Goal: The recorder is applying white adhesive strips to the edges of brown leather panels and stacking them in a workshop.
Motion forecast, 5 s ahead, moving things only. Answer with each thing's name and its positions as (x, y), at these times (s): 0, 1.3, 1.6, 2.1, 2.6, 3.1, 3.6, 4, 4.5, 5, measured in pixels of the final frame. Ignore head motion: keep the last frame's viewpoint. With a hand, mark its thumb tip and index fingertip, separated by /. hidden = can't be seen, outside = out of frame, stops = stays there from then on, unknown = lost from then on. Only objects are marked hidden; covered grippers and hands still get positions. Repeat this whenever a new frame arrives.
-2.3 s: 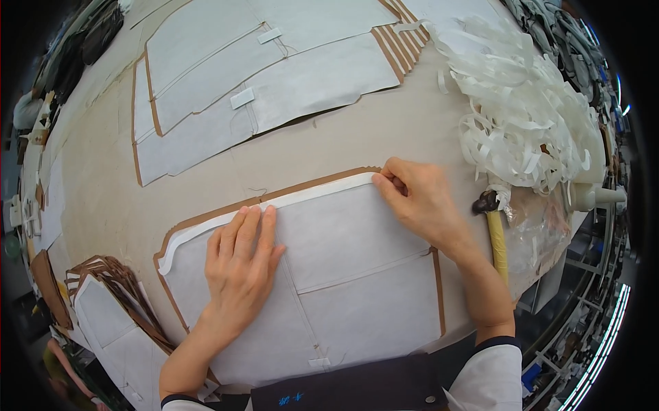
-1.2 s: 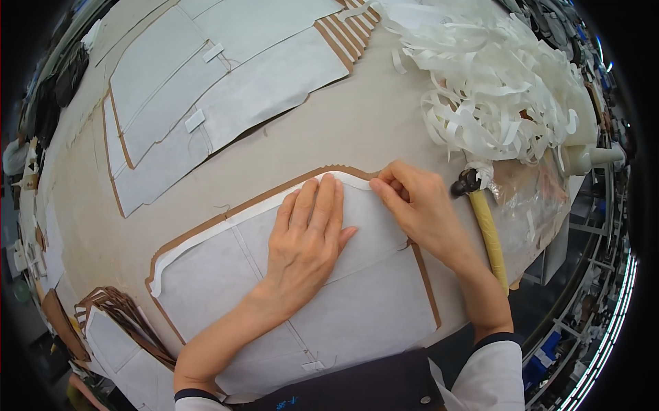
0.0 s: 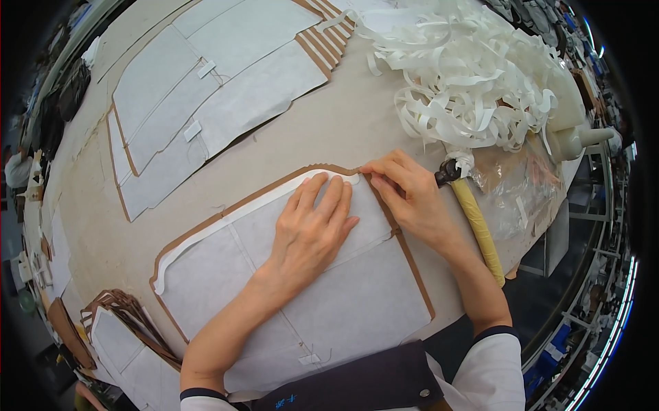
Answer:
white adhesive strip: (247, 209) (238, 212) (236, 212) (243, 211) (238, 214) (244, 215) (236, 218) (242, 213) (241, 213) (233, 217)
left hand: (346, 220)/(347, 187) (188, 267)/(171, 245) (203, 246)/(190, 236) (210, 231)/(201, 235) (186, 236)/(182, 238) (187, 245)/(184, 255) (188, 245)/(183, 255) (185, 246)/(181, 254) (166, 269)/(170, 276) (169, 267)/(171, 274)
right hand: (378, 179)/(369, 171) (301, 210)/(278, 201) (257, 217)/(238, 213) (265, 229)/(243, 217) (266, 229)/(243, 218) (271, 231)/(242, 217) (251, 239)/(227, 223) (211, 257)/(191, 243) (221, 256)/(192, 241) (198, 267)/(175, 252)

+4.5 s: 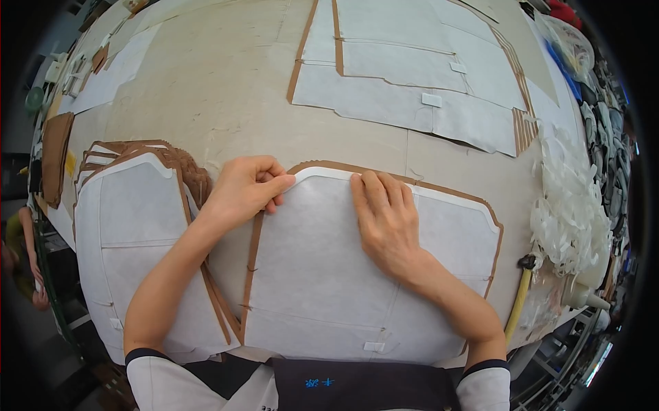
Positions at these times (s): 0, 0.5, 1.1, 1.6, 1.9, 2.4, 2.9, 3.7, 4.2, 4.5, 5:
white-lined brown leather panel: (376, 267) (376, 267) (376, 267) (376, 267) (376, 267) (376, 267) (387, 265) (127, 273) stops
white adhesive strip: (410, 189) (403, 187) (402, 185) (402, 184) (403, 182) (403, 182) (433, 193) (105, 181) stops
white-lined brown leather panel: (432, 43) (432, 43) (432, 43) (432, 43) (432, 43) (432, 43) (432, 43) (432, 43) (433, 37) outside (613, 304)
left hand: (291, 178)/(283, 187) (292, 177)/(283, 186) (281, 181)/(273, 192) (277, 183)/(270, 192) (256, 220)/(256, 215) (257, 215)/(251, 199) (315, 269)/(302, 253) (59, 217)/(52, 205) (369, 122)/(370, 101) (412, 124)/(403, 80) (257, 54)/(316, 59)
right hand: (366, 209)/(361, 177) (334, 203)/(330, 171) (333, 205)/(311, 176) (315, 208)/(291, 183) (317, 209)/(286, 184) (315, 204)/(282, 181) (487, 274)/(496, 260) (282, 199)/(277, 187) (440, 88)/(438, 83) (494, 18)/(492, 14) (532, 347)/(553, 346)

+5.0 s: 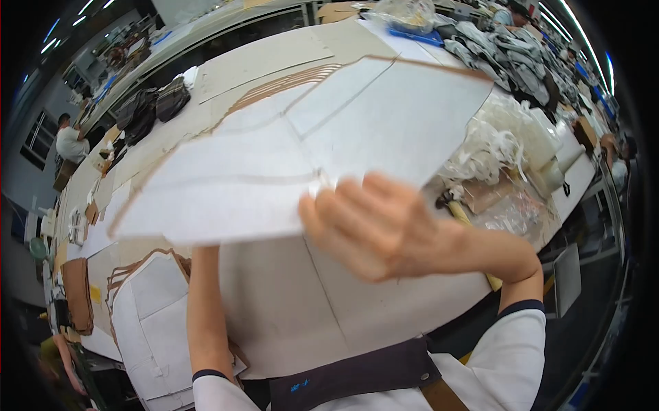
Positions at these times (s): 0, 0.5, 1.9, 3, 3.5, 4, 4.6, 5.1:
white-lined brown leather panel: (309, 154) (328, 254) (338, 258) stops
white adhesive strip: hidden hidden (441, 22) (304, 226) (326, 242) (322, 207) (324, 198) (323, 199)
left hand: (197, 183)/(226, 173) (228, 224)/(226, 220) (439, 24)/(437, 35) (291, 238)/(292, 228) (311, 269)/(316, 258) (301, 208)/(296, 217) (301, 204)/(293, 209) (300, 204)/(291, 210)
right hand: (335, 223)/(322, 207) (358, 330)/(362, 325) (460, 144)/(463, 128) (454, 185)/(447, 186) (339, 265)/(329, 270) (345, 199)/(348, 210) (343, 189)/(349, 195) (344, 193)/(352, 195)

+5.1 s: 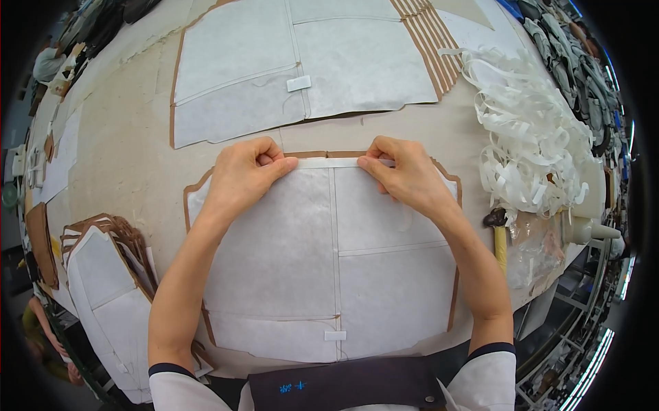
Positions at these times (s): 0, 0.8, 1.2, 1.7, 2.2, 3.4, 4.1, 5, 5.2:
white adhesive strip: (328, 162) (327, 163) (326, 164) (331, 164) (330, 163) (339, 162) (344, 161) (333, 160) (327, 158)
left hand: (290, 162)/(274, 170) (291, 162)/(276, 171) (291, 168)/(276, 170) (309, 195)/(321, 175) (310, 203)/(326, 170) (406, 198)/(420, 168) (418, 209)/(432, 176) (426, 204)/(438, 182) (417, 213)/(428, 191)
right hand: (364, 162)/(375, 166) (362, 162)/(376, 167) (362, 162)/(372, 164) (406, 175)/(409, 184) (419, 161)/(425, 172) (438, 174)/(441, 181) (446, 179)/(447, 186) (455, 199)/(451, 185) (451, 202)/(448, 183)

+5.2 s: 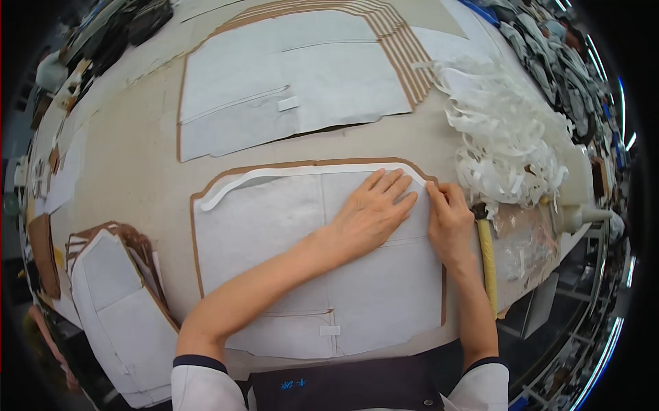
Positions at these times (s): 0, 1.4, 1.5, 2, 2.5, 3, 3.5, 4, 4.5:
white-lined brown leather panel: (323, 257) (323, 257) (323, 257) (323, 257) (323, 257) (323, 264) (321, 281) (316, 283) (316, 283)
white adhesive strip: (319, 170) (314, 172) (313, 173) (313, 172) (317, 172) (330, 180) (328, 203) (321, 206) (315, 206)
left hand: (402, 214)/(411, 193) (232, 181)/(227, 185) (231, 180)/(223, 185) (230, 179)/(222, 186) (232, 178)/(224, 183) (235, 191)/(228, 194) (232, 202)/(227, 201) (221, 224)/(220, 233) (218, 223)/(218, 234)
right hand: (434, 203)/(429, 186) (345, 198)/(330, 176) (345, 199)/(330, 175) (337, 199)/(321, 171) (257, 201)/(243, 177) (345, 175)/(350, 174) (286, 217)/(272, 208) (275, 228)/(255, 206) (265, 234)/(245, 212)

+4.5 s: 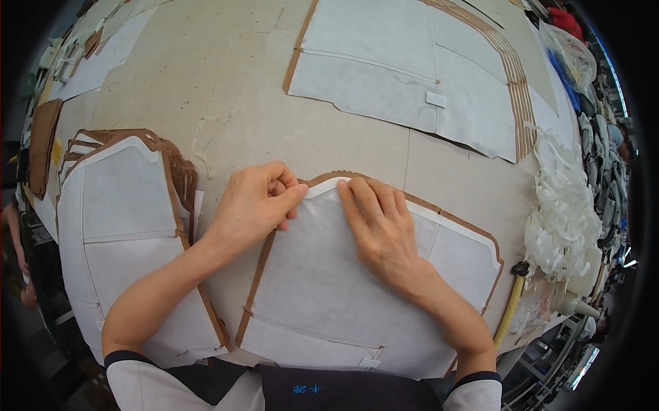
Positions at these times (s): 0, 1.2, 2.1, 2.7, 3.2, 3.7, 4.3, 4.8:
white-lined brown leather panel: (373, 283) (373, 283) (378, 279) (283, 330) (106, 268) stops
white adhesive strip: (424, 213) (427, 213) (428, 205) (410, 208) (91, 159) stops
white-lined brown leather panel: (414, 64) (414, 64) (414, 64) (414, 64) (414, 64) (438, 63) hidden (412, 250)
left hand: (305, 186)/(296, 198) (290, 218)/(294, 200) (284, 254)/(267, 220) (138, 380)/(127, 354) (25, 245)/(16, 230) (393, 175)/(400, 154) (411, 103)/(397, 71) (279, 81)/(297, 101)
right hand: (354, 219)/(348, 187) (341, 218)/(313, 187) (473, 313)/(486, 299) (451, 306)/(449, 312) (259, 243)/(265, 236) (438, 129)/(437, 120) unknown

